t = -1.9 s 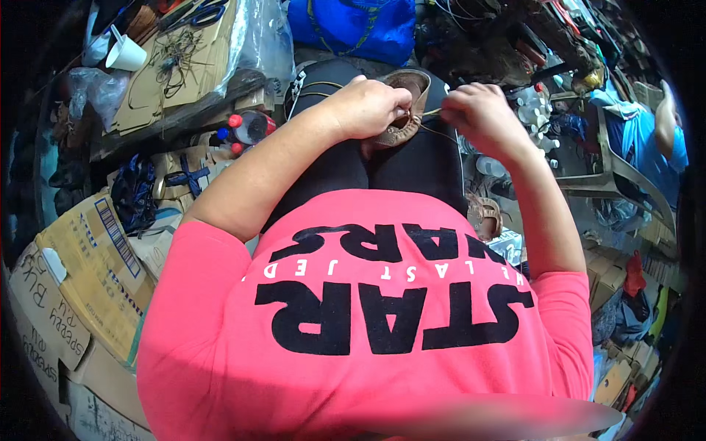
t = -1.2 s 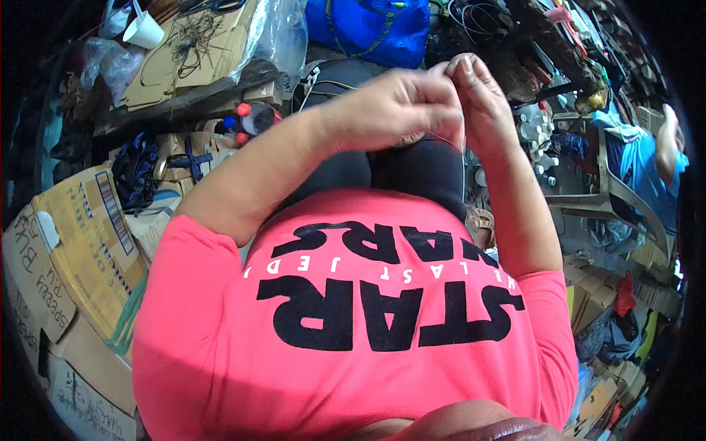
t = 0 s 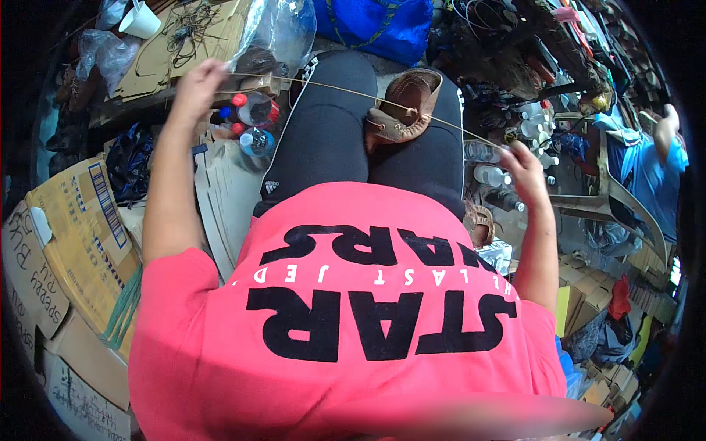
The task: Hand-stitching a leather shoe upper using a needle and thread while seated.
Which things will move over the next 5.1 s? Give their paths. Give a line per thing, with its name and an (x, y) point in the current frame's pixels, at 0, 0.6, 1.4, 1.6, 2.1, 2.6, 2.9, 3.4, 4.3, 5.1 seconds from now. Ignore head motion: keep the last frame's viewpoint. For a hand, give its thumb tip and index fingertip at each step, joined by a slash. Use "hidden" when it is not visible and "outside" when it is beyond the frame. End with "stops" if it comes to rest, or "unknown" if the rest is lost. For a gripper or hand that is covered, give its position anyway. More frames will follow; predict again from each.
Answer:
tan stitching thread: (425, 116) (434, 117) (415, 117) (409, 112) (415, 112) (423, 116) (425, 115) (437, 122) (443, 132) (437, 130)
metal sewing needle: hidden hidden hidden hidden hidden hidden hidden hidden (460, 144) (435, 124)
left hand: (226, 66)/(227, 71) (422, 108)/(426, 90) (409, 116)/(427, 112) (414, 109)/(433, 101) (334, 87)/(319, 90) (369, 28)/(354, 57) (357, 24)/(345, 47) (405, 141)/(408, 121) (434, 109)/(439, 87) (419, 107)/(437, 108)
right hand: (502, 151)/(506, 159) (449, 113)/(446, 109) (442, 126)/(432, 123) (435, 117)/(431, 113) (452, 111)/(460, 114) (500, 105)/(491, 130) (508, 122)/(501, 144) (442, 106)/(439, 82) (459, 152)/(468, 164) (450, 133)/(441, 121)

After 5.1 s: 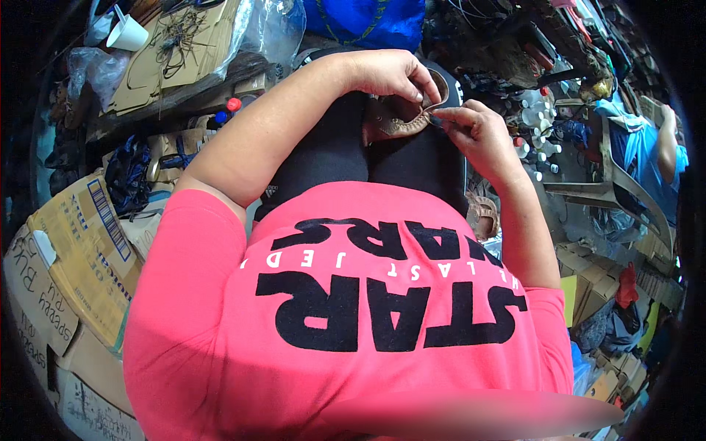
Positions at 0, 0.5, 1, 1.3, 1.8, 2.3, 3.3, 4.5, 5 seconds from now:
tan stitching thread: (437, 125) (436, 126) (435, 123) (413, 107) (412, 109) (422, 112) (431, 119) (431, 113) (441, 109)
metal sewing needle: (435, 119) (432, 117) (436, 123) (427, 116) (420, 107) (423, 112) (427, 114) (435, 110) (462, 103)
left hand: (417, 102)/(435, 102) (422, 104)/(437, 104) (422, 107)/(437, 103) (390, 72)/(420, 72) (388, 106)/(395, 105) (399, 106)/(408, 103) (400, 105)/(412, 105) (394, 104)/(388, 98) (408, 106)/(410, 103)
right hand: (450, 128)/(440, 115) (453, 118)/(438, 112) (445, 121)/(437, 111) (441, 129)/(434, 117) (438, 141)/(428, 115) (452, 136)/(437, 116) (452, 122)/(436, 112) (444, 109)/(451, 110) (472, 103)/(477, 103)

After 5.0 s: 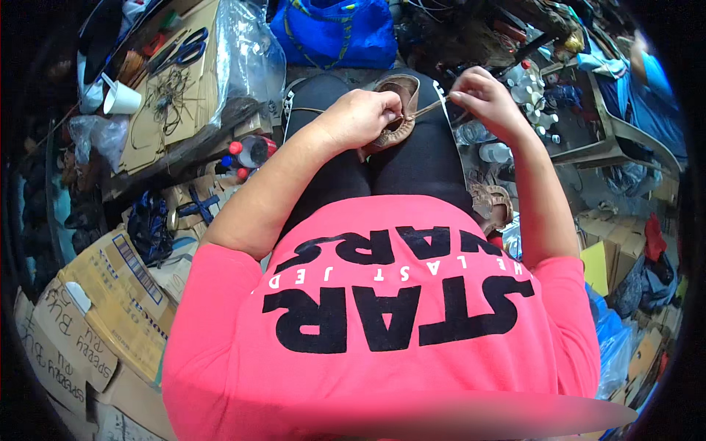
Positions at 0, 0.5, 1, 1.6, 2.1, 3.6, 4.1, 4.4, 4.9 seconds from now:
tan stitching thread: (425, 110) (433, 126) (416, 112) (396, 110) (411, 114) (417, 117) (407, 118) (400, 118) (400, 112)
left hand: (393, 116)/(394, 112) (418, 121)/(391, 116) (392, 117)/(390, 113) (315, 69)/(311, 76) (128, 97)/(124, 92) (412, 118)/(407, 106) (402, 119)/(415, 110) (396, 116)/(413, 104) (311, 103)/(296, 110)
right hand: (453, 97)/(458, 95) (463, 130)/(467, 124) (436, 110)/(432, 103) (477, 59)/(468, 61) (569, 142)/(567, 131) (434, 114)/(428, 107) (429, 125)/(422, 118) (424, 116)/(417, 115) (433, 115)/(443, 111)

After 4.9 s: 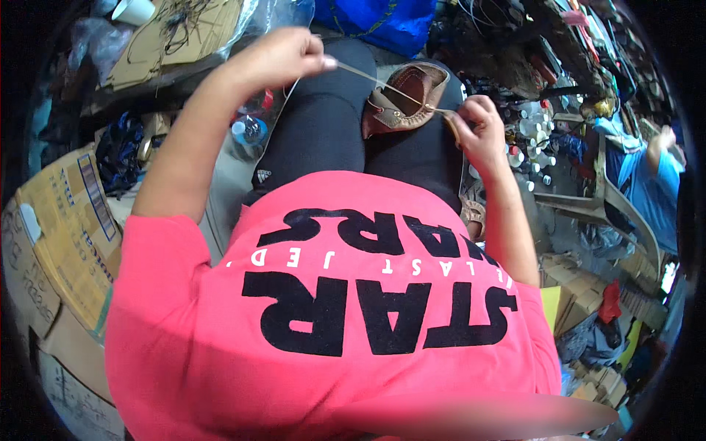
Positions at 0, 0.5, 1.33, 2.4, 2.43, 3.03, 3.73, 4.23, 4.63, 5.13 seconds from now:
brown leather shoe upper: (406, 99) (406, 99) (420, 99) (405, 105) (405, 105) (406, 106) (408, 104) (413, 105) stops
tan stitching thread: (417, 103) (426, 107) (445, 126) (444, 128) (443, 128) (441, 130) (418, 107) (417, 110) (425, 119) (427, 122)
metal sewing needle: hidden hidden hidden (443, 117) (442, 118) (437, 117) (429, 117) stops
left hand: (332, 64)/(312, 66) (330, 2)/(313, 30) (405, 131)/(409, 117) (431, 102)/(436, 100) (430, 103)/(436, 101) (424, 106)/(439, 107) (393, 67)/(430, 63) (390, 106)/(401, 102) (394, 102)/(409, 101) (393, 102)/(410, 103)
right hand: (448, 118)/(458, 116) (509, 115)/(501, 139) (433, 100)/(445, 100) (464, 142)/(456, 122) (463, 141)/(454, 121) (454, 129)/(443, 115) (441, 129)/(436, 116) (444, 139)/(434, 118) (457, 131)/(436, 115) (459, 130)/(436, 114)

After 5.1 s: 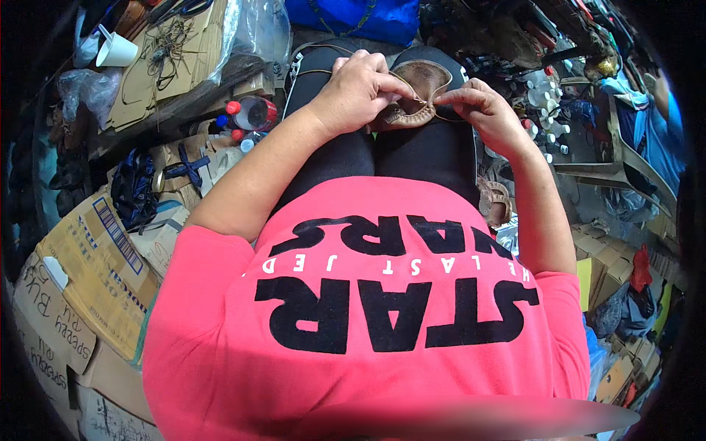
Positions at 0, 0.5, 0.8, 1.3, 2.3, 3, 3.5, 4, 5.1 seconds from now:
tan stitching thread: (432, 110) (439, 114) (435, 110) (432, 103) (430, 99) (437, 98) (443, 102) (427, 97) (424, 102)
left hand: (394, 97)/(410, 95) (403, 100)/(417, 94) (407, 101)/(413, 91) (395, 99)/(394, 92) (356, 92)/(358, 87) (165, 41)/(166, 32) (373, 92)/(378, 74) (205, 71)/(205, 75) (421, 100)/(433, 94)
right hand: (465, 113)/(439, 101) (455, 116)/(441, 99) (443, 112)/(436, 96) (451, 104)/(456, 104) (484, 109)/(480, 105) (549, 150)/(548, 139) (473, 129)/(472, 107) (537, 147)/(536, 148) (450, 115)/(445, 106)

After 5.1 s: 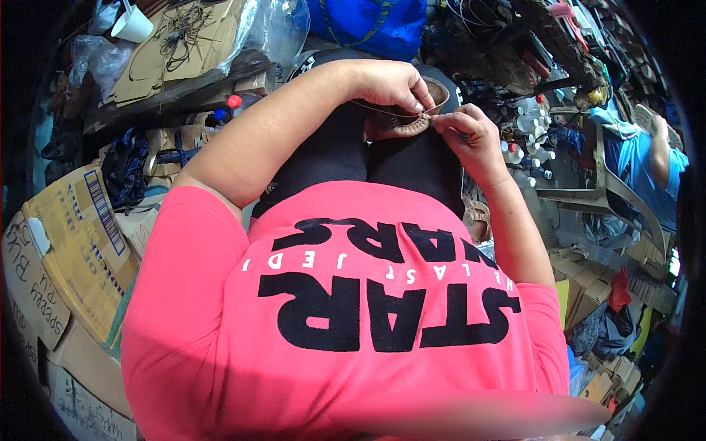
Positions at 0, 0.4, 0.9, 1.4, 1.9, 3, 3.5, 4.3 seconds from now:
tan stitching thread: (419, 116) (414, 115) (416, 112) (429, 118) (359, 58) (445, 135) (446, 133) (421, 110)
left hand: (417, 114)/(428, 110) (411, 110)/(430, 100) (348, 91)/(336, 90) (373, 29)/(358, 57) (438, 106)/(433, 88) (425, 107)/(439, 107) (431, 109)/(438, 106) (387, 85)/(414, 81)
right hand: (443, 130)/(439, 121) (443, 117)/(434, 114) (442, 122)/(452, 117) (504, 119)/(495, 142) (442, 125)/(454, 126) (454, 129)/(449, 120) (452, 124)/(441, 112) (447, 143)/(436, 124)

